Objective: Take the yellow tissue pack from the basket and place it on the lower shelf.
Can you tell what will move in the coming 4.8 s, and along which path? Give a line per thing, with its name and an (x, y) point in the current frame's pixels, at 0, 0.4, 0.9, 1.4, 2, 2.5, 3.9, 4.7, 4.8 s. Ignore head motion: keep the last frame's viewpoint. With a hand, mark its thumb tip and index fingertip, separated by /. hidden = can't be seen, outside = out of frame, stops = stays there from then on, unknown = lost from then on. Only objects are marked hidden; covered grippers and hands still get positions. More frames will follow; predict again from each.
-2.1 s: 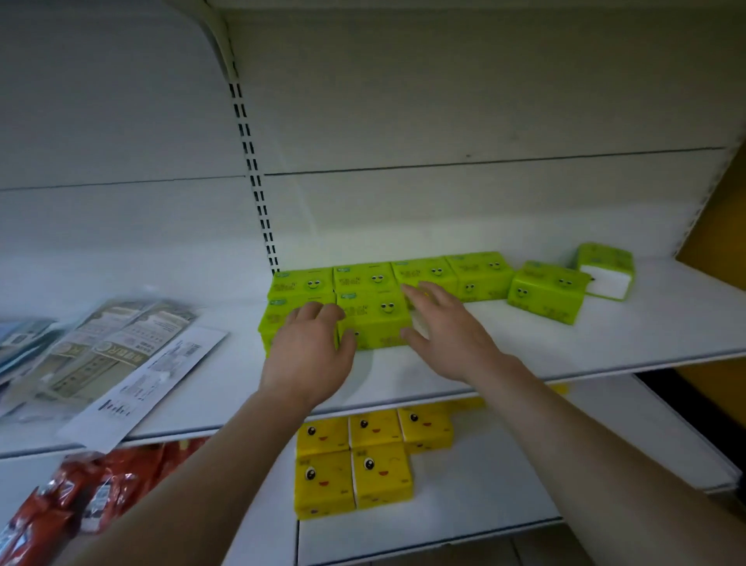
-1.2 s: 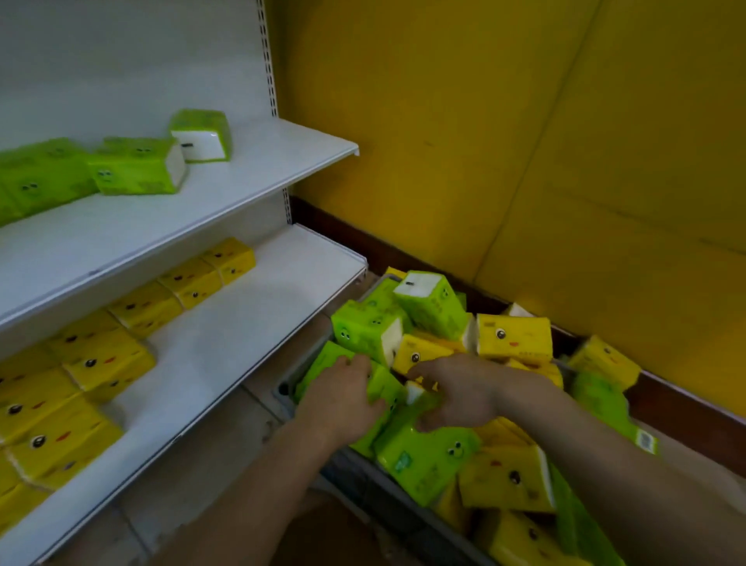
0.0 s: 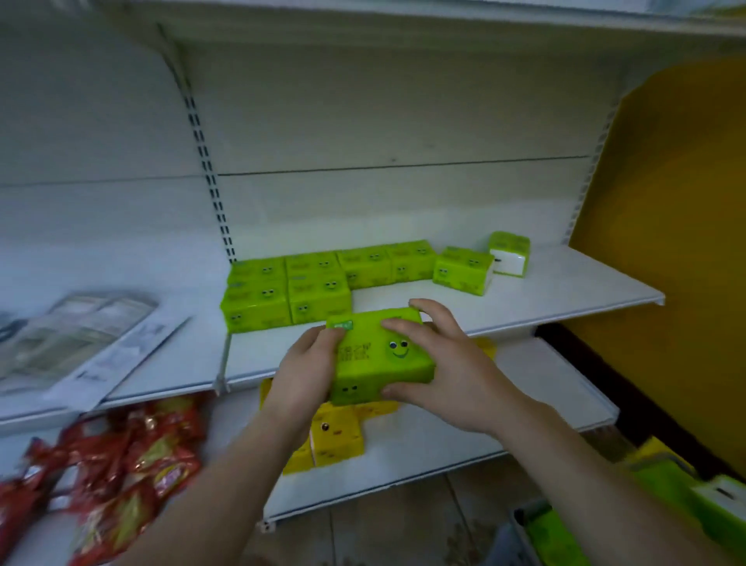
green tissue pack: (380, 354) (254, 329) (253, 334) (240, 341) stops
green tissue pack: outside outside outside outside outside (603, 521) (313, 323) (322, 326) (322, 326)
left hand: (343, 324)/(350, 328) (214, 318)/(219, 323) (217, 324)/(210, 322) (460, 393)/(455, 406) outside (582, 503)/(583, 504) (295, 314)/(283, 300) (534, 460)/(523, 460) (554, 499)/(534, 501)
right hand: (381, 395)/(381, 320) (251, 352)/(257, 301) (252, 344)/(262, 299) (467, 357)/(465, 344) outside (648, 527)/(647, 496) (314, 339)/(321, 303) (560, 429)/(557, 417) (580, 476)/(582, 471)

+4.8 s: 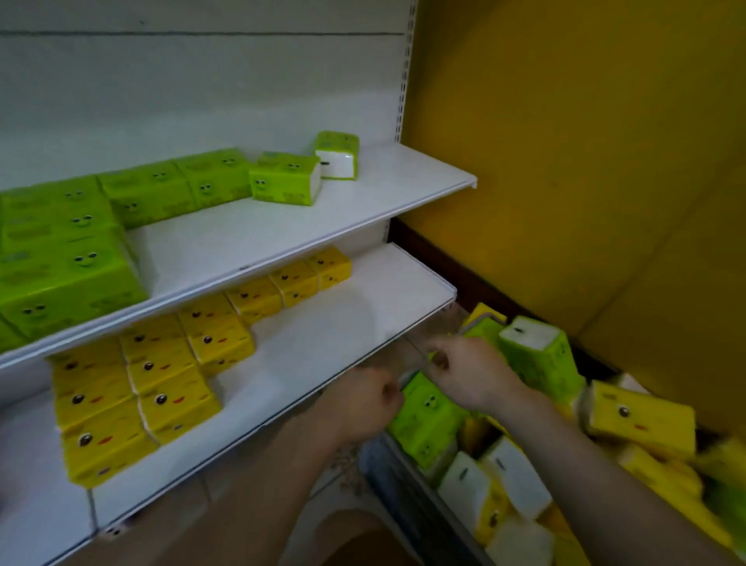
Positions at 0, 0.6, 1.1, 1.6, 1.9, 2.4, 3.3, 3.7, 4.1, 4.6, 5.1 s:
green tissue pack: (425, 418) (425, 414) (388, 330) (244, 221) (172, 218) (163, 208) stops
green tissue pack: (466, 372) (466, 372) hidden hidden hidden hidden (461, 367) (444, 310) (375, 298) (213, 233) (190, 244)
left hand: (400, 392)/(388, 398) (404, 432)/(401, 442) (364, 339)/(358, 339) (220, 213)/(208, 234) (106, 219)/(112, 235) (102, 219)/(97, 218) (436, 385)/(431, 392) (441, 315)/(441, 331) (375, 285)/(377, 261) (118, 246)/(113, 239) (133, 233)/(130, 225)
right hand: (423, 362)/(425, 357) (428, 403)/(448, 379) (419, 322)/(431, 317) (250, 266)/(251, 212) (202, 234)/(193, 213) (210, 225)/(198, 193) (469, 392)/(485, 347) (477, 320)/(497, 313) (397, 274)/(396, 225) (219, 204)/(241, 216) (225, 202)/(240, 232)

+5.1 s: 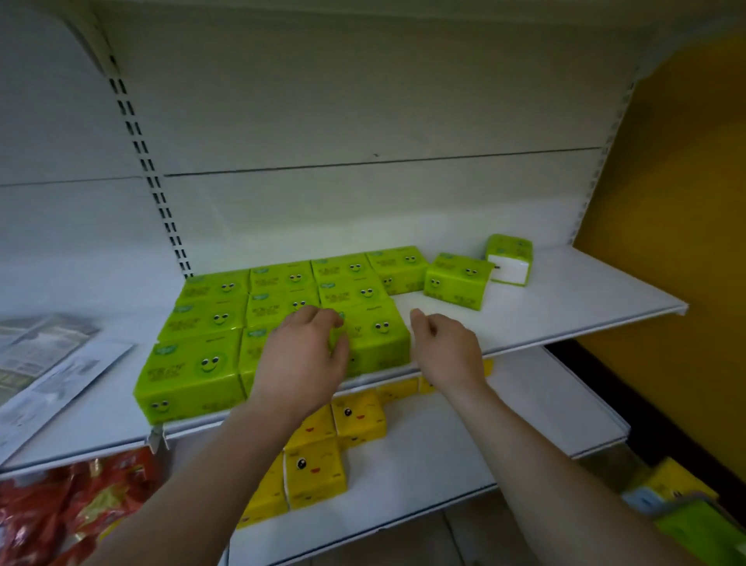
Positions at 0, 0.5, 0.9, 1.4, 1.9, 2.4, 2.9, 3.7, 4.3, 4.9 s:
yellow tissue pack: outside outside outside outside (590, 519) (388, 460) (369, 457) (383, 463) stops
left hand: (345, 334)/(342, 324) outside outside outside (559, 492)/(533, 452) (346, 471)/(340, 461) (339, 487)/(340, 471) outside outside outside
right hand: (416, 311)/(420, 338) outside outside outside (612, 511)/(628, 487) (406, 447)/(420, 442) (385, 449)/(395, 454) outside outside outside

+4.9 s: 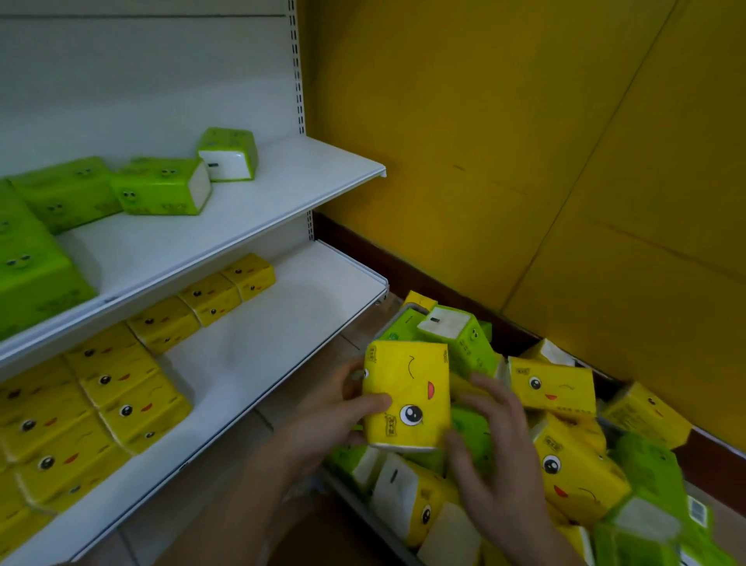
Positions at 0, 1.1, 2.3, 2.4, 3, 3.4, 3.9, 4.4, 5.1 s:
yellow tissue pack: (407, 394) (185, 339) (178, 345) stops
green tissue pack: (457, 338) (457, 338) (457, 338) (457, 338) (444, 339) (402, 320) (198, 214) (113, 217) outside
left hand: (393, 399)/(377, 361) (143, 399)/(136, 383) (293, 344)/(292, 353) (338, 334)/(335, 344) (422, 313)/(424, 327) (370, 295)/(375, 309) (139, 190)/(143, 200) (36, 251)/(27, 238) (56, 228)/(47, 212)
right hand: (440, 428)/(451, 389) (210, 329)/(220, 324) (312, 288)/(311, 282) (373, 277)/(373, 270) (445, 382)/(447, 333) (414, 358)/(418, 285) (223, 201)/(225, 174) (139, 196)/(158, 196) (149, 195)/(160, 187)

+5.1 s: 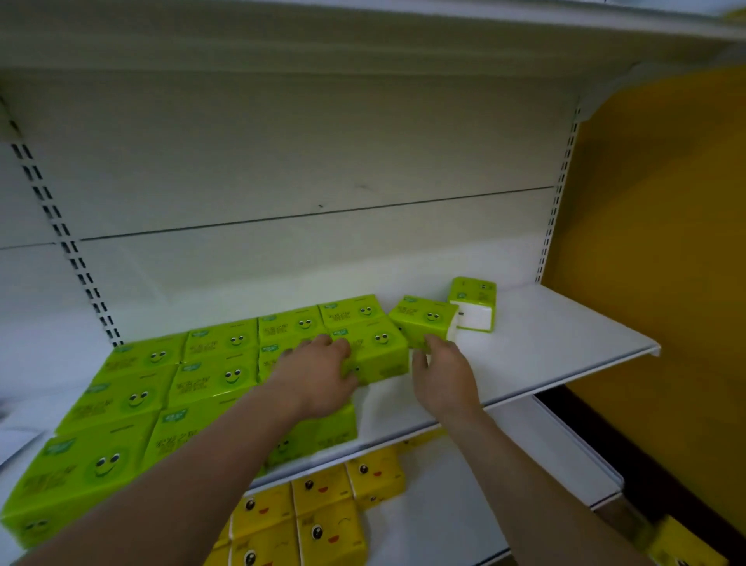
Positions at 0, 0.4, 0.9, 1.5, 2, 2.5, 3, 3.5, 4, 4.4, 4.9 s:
green tissue pack: (423, 320) (429, 323) (423, 307) (410, 307) stops
green tissue pack: (472, 303) (472, 302) (475, 305) (457, 299) stops
green tissue pack: outside outside outside outside outside outside outside outside outside (516, 435) (396, 385)
left hand: (354, 373)/(348, 353) (427, 341)/(428, 330) (435, 328)/(430, 321) (418, 327)/(407, 321) (445, 311)/(440, 305) (672, 462)/(646, 433) outside outside outside (502, 445)/(475, 457) (335, 405)/(329, 396)
right hand: (419, 350)/(425, 339) (485, 332)/(490, 290) (458, 320)/(461, 298) (454, 320)/(446, 297) (488, 327)/(475, 302) (739, 471)/(718, 432) outside outside outside (563, 463)/(559, 447) (404, 375)/(419, 387)

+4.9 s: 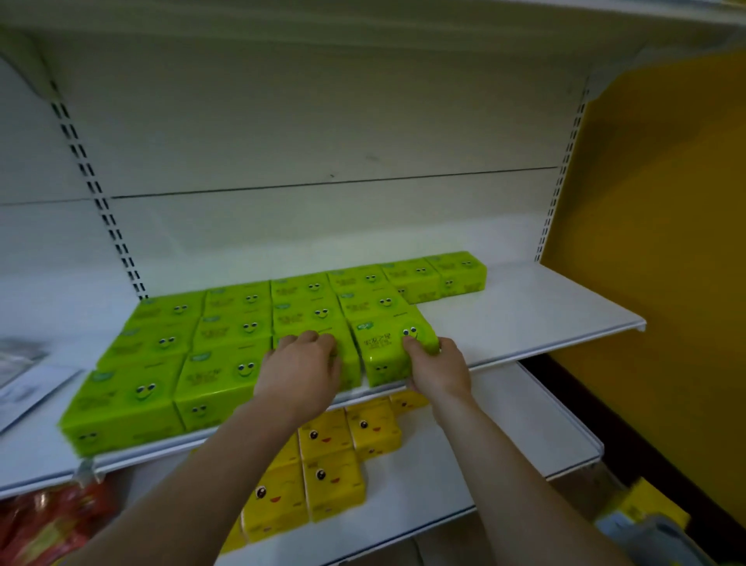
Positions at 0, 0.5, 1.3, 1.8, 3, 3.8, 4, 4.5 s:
yellow tissue pack: hidden hidden outside outside (417, 474) (380, 459) stops
left hand: (338, 353)/(333, 346) (371, 349)/(368, 338) outside outside (390, 489)/(373, 482) (357, 493)/(351, 482) (413, 479)/(406, 487) outside
right hand: (401, 329)/(414, 344) (425, 340)/(447, 336) outside outside (439, 461)/(447, 456) (409, 452)/(424, 446) (447, 449)/(450, 441) outside

